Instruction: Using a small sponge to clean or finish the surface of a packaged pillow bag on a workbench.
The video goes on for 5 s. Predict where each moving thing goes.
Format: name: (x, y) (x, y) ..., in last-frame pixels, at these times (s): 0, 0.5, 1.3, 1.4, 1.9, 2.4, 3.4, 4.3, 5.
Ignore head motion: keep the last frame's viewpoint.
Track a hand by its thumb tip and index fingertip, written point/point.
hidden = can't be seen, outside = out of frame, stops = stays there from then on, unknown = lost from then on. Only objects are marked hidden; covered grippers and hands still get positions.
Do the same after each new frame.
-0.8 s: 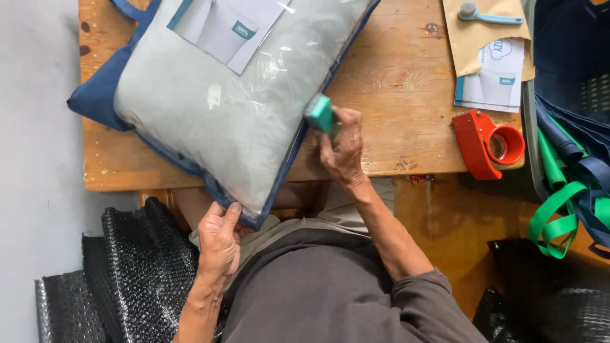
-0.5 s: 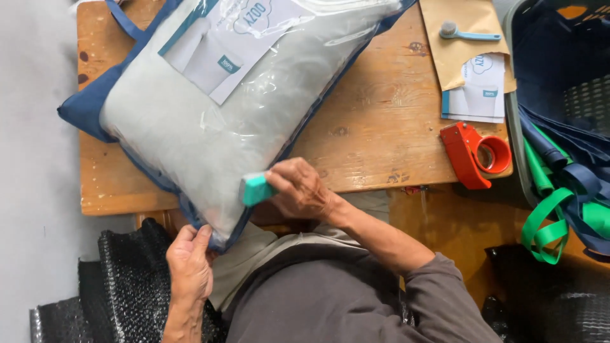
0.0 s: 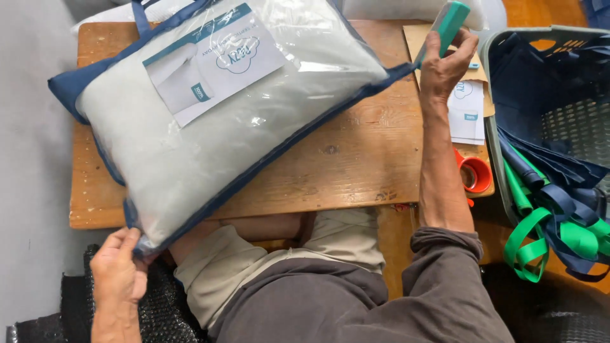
pillow in clear and navy bag: (221, 103) (228, 98) (281, 83) (281, 83) (277, 82) (270, 83) (262, 83) (261, 88) (257, 90)
teal scrub brush: (447, 27) (313, 204) (318, 159) (315, 164) (254, 203) (290, 170) (291, 169) (264, 184) (310, 163)
left hand: (135, 230)/(134, 232) (204, 161)/(164, 135) (233, 182)/(225, 185) (238, 210)/(245, 216) (247, 208)/(249, 214) (231, 208)/(235, 217) (224, 204)/(233, 190) (248, 198)/(260, 195) (259, 178)/(290, 175)
right hand: (436, 34)/(453, 32) (308, 228)/(314, 196) (309, 170)/(325, 146) (306, 179)/(323, 151) (262, 220)/(261, 193) (287, 182)/(297, 156) (289, 181)/(296, 158) (271, 198)/(264, 180) (306, 174)/(315, 153)

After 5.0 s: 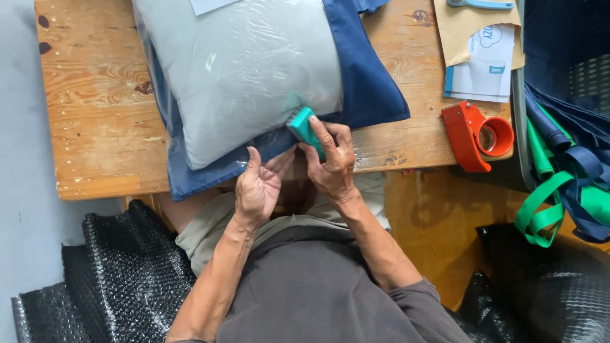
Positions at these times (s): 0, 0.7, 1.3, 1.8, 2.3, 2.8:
pillow in clear and navy bag: (243, 43) (236, 43) (233, 44) (225, 47) (227, 45) (221, 45)
teal scrub brush: (307, 130) (289, 140) (344, 124) (358, 123) (388, 123) (406, 123)
left hand: (251, 148)/(285, 143) (291, 148)/(306, 154) (278, 143)/(304, 136) (309, 135)/(331, 130) (310, 134)/(337, 133) (338, 124)/(360, 125)
right hand: (303, 143)/(312, 119) (288, 157)/(295, 134) (338, 137)/(355, 116) (350, 133)/(370, 113) (376, 136)/(402, 117) (394, 131)/(423, 117)

